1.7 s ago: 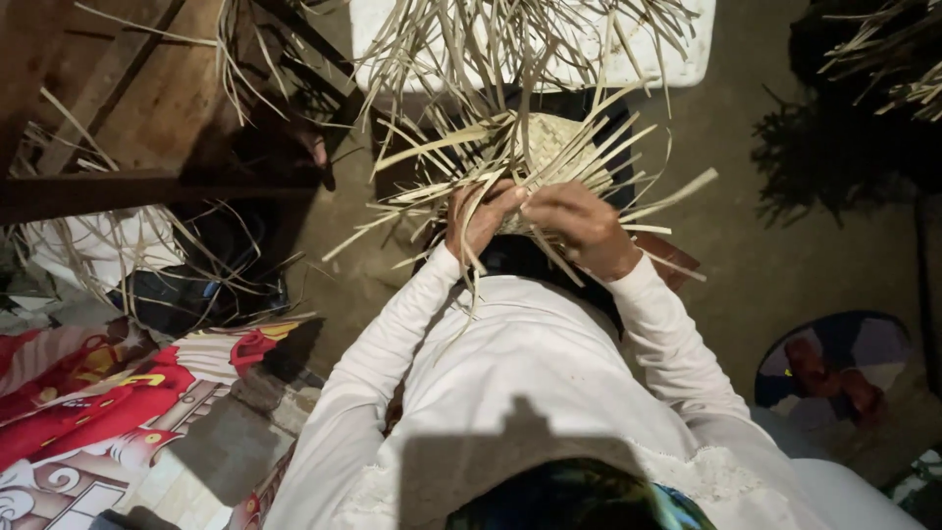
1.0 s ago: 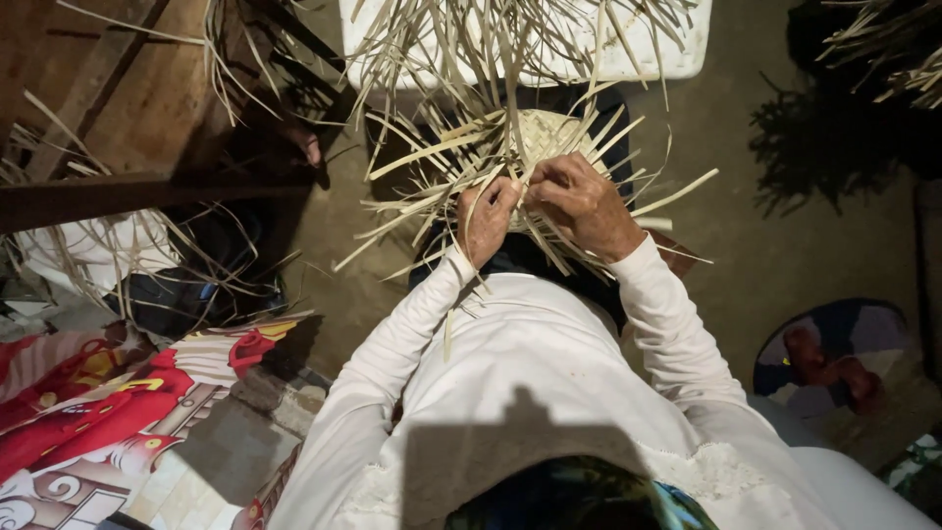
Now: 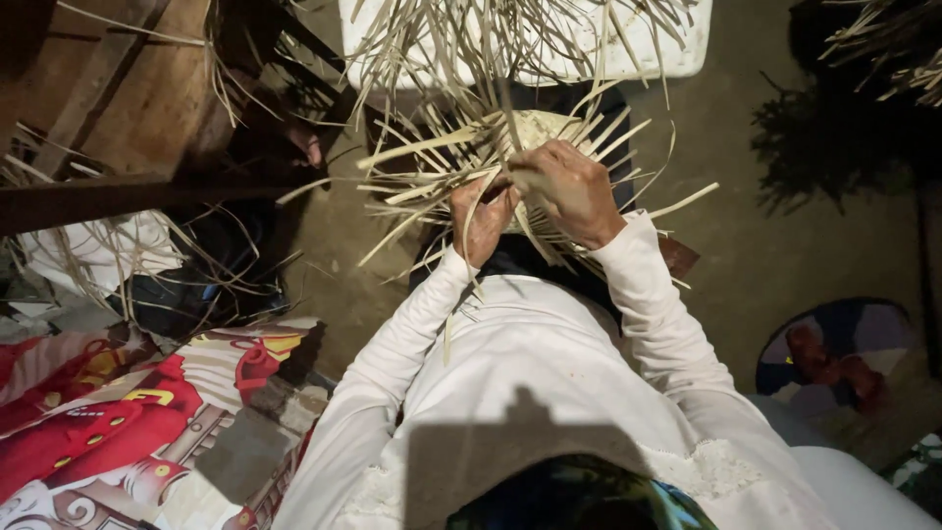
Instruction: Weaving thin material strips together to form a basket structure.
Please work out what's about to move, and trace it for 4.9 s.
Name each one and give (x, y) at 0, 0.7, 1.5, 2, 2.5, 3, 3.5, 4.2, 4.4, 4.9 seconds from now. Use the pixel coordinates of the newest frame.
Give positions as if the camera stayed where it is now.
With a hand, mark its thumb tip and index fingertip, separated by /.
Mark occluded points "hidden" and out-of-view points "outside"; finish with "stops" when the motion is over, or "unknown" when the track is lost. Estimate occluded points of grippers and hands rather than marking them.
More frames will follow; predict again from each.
left hand: (488, 190)/(505, 181) (521, 186)/(514, 201) (516, 201)/(514, 196) (516, 197)/(509, 187) (520, 202)/(512, 196) (515, 197)/(515, 192) (534, 183)/(519, 176) (506, 166)/(501, 195) (496, 140)/(491, 198) (503, 179)/(497, 187)
right hand: (514, 178)/(521, 170) (532, 207)/(544, 216) (544, 180)/(540, 172) (543, 163)/(535, 166) (543, 170)/(539, 167) (532, 197)/(533, 171) (529, 173)/(545, 165) (590, 168)/(587, 151) (537, 179)/(529, 159) (526, 185)/(522, 178)

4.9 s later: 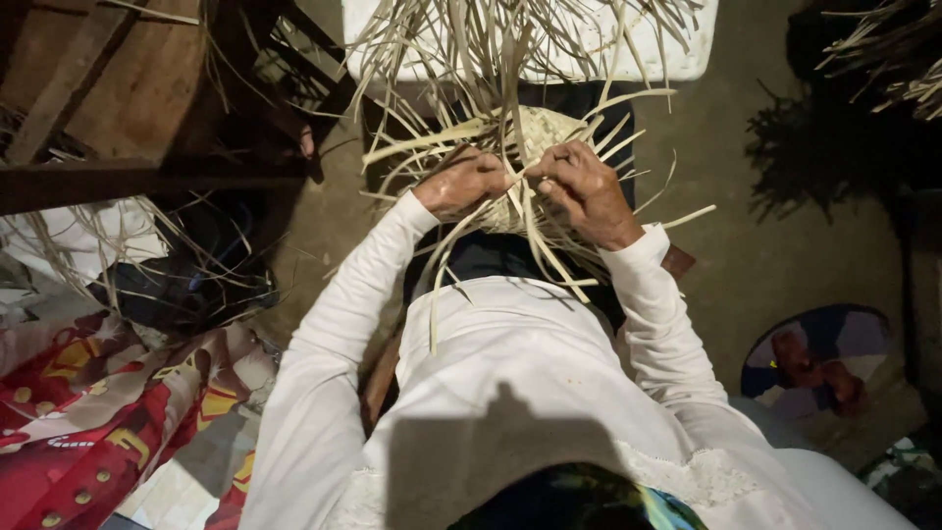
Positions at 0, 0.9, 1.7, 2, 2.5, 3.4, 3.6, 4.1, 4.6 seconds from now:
left hand: (513, 173)/(505, 182) (525, 194)/(528, 184) (507, 187)/(510, 187) (515, 205)/(519, 192) (507, 201)/(523, 196) (520, 198)/(523, 188) (521, 199)/(526, 187) (527, 200)/(524, 190) (514, 192)/(512, 195)
right hand: (540, 180)/(535, 173) (526, 184)/(534, 183) (513, 207)/(508, 203) (509, 198)/(524, 197) (505, 190)/(506, 187) (533, 187)/(548, 187) (522, 216)/(541, 205) (548, 174)/(570, 183) (603, 130)/(605, 134)

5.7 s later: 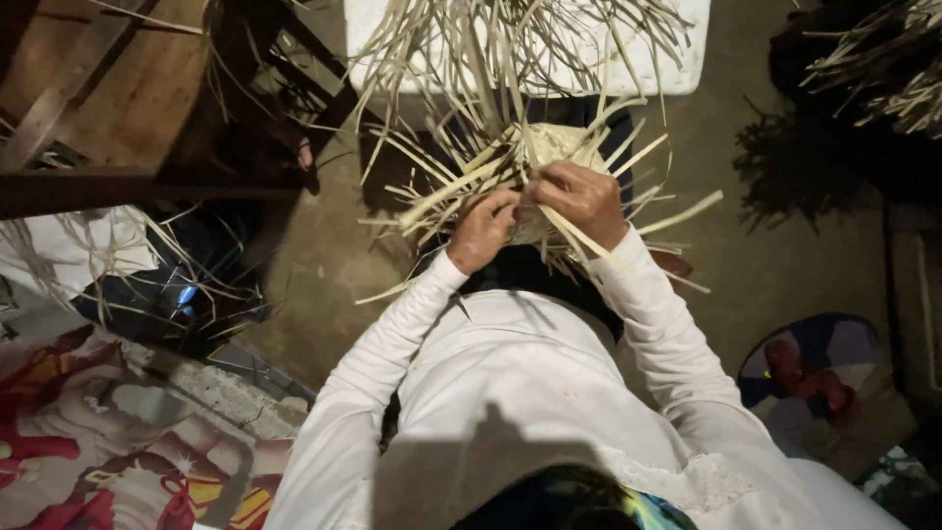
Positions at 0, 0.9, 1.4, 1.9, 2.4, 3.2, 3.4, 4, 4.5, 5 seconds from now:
left hand: (518, 204)/(526, 193) (531, 191)/(531, 189) (537, 197)/(537, 207) (522, 197)/(519, 199) (525, 200)/(523, 209) (534, 211)/(529, 216) (537, 215)/(534, 214) (531, 218)/(531, 217) (536, 204)/(531, 219) (532, 217)/(535, 223)
right hand: (519, 201)/(531, 201) (540, 210)/(563, 216) (550, 219)/(567, 219) (576, 210)/(573, 211) (542, 221)/(548, 212) (554, 219)/(552, 218) (558, 217)/(554, 211) (526, 194)/(541, 194) (543, 218)/(558, 221) (527, 195)/(543, 201)

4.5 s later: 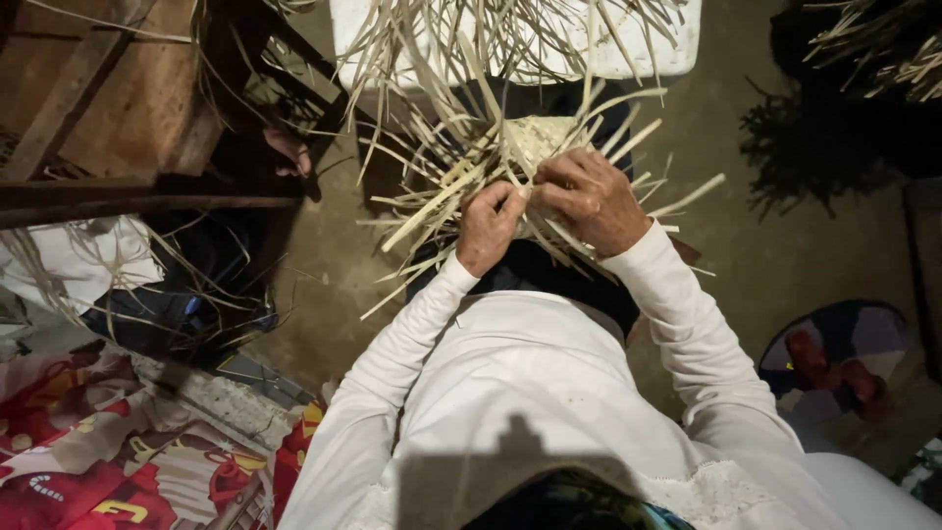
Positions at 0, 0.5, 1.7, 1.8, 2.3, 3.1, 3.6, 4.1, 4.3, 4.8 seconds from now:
left hand: (525, 187)/(521, 202) (523, 200)/(526, 206) (519, 187)/(508, 191) (519, 190)/(508, 188) (527, 192)/(518, 183) (505, 198)/(498, 196) (506, 202)/(518, 189) (496, 211)/(510, 207) (504, 205)/(513, 202) (518, 211)/(516, 199)
right hand: (531, 196)/(548, 200) (510, 169)/(528, 176) (543, 194)/(540, 190) (532, 187)/(530, 179) (547, 212)/(550, 209) (520, 201)/(519, 191) (508, 201)/(526, 195) (507, 201)/(510, 201) (510, 214)/(521, 217) (520, 186)/(542, 184)

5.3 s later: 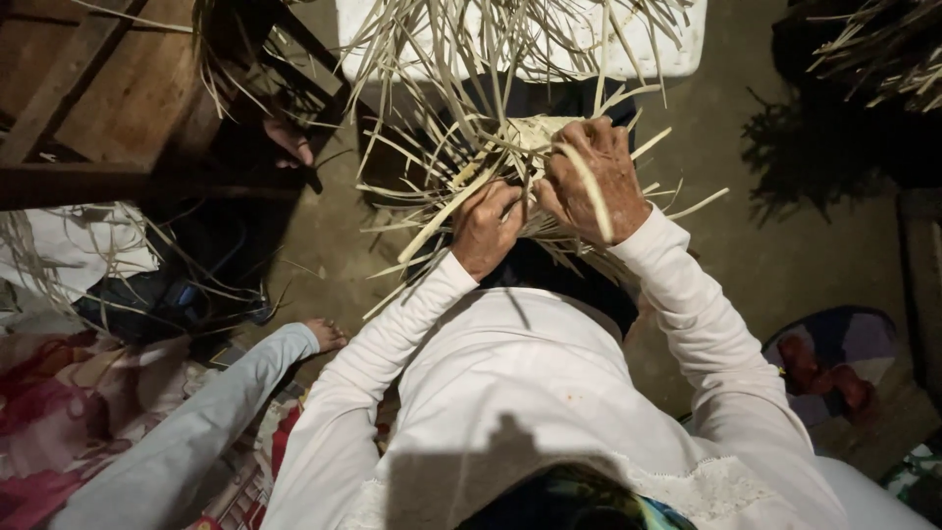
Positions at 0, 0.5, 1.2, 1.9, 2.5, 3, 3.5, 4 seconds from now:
partly woven straw basket: (533, 177) (537, 175) (531, 178) (533, 178) (528, 179) (525, 179) (533, 179) (540, 152)
left hand: (528, 199)/(525, 194) (514, 198)/(510, 197) (510, 199)/(515, 194) (523, 187)/(519, 194) (522, 190)/(515, 204) (515, 195)/(513, 202) (531, 190)/(523, 201) (535, 165)/(524, 162)
right hand: (540, 182)/(565, 184) (614, 108)/(627, 122) (523, 200)/(519, 186) (560, 210)/(537, 179) (536, 189)/(534, 193) (518, 165)/(529, 176) (563, 233)/(565, 238) (549, 213)/(571, 216)

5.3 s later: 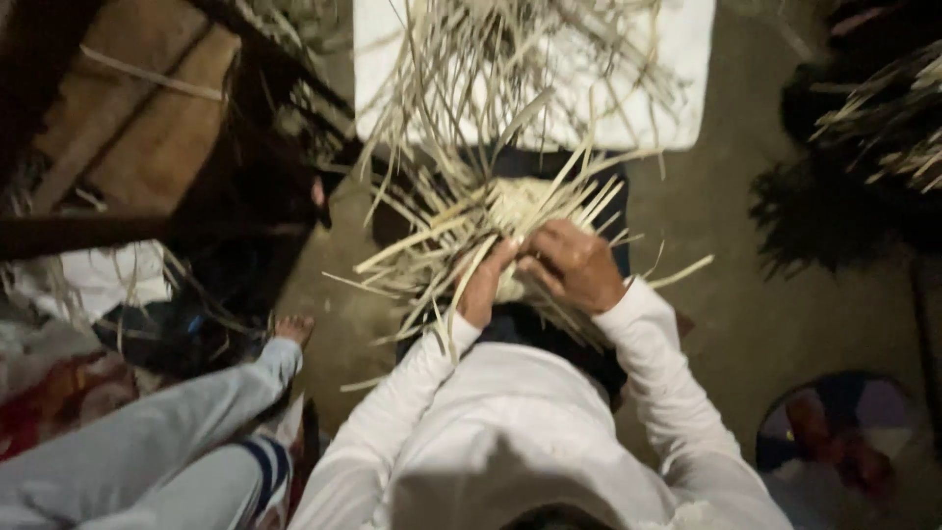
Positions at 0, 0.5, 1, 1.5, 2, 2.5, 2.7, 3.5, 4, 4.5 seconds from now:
left hand: (518, 228)/(511, 224) (523, 248)/(524, 252) (514, 248)/(513, 233) (521, 252)/(508, 249) (516, 258)/(511, 245) (525, 233)/(519, 243) (513, 246)/(503, 247) (521, 248)/(518, 247) (521, 248)/(517, 250) (518, 241)/(510, 241)

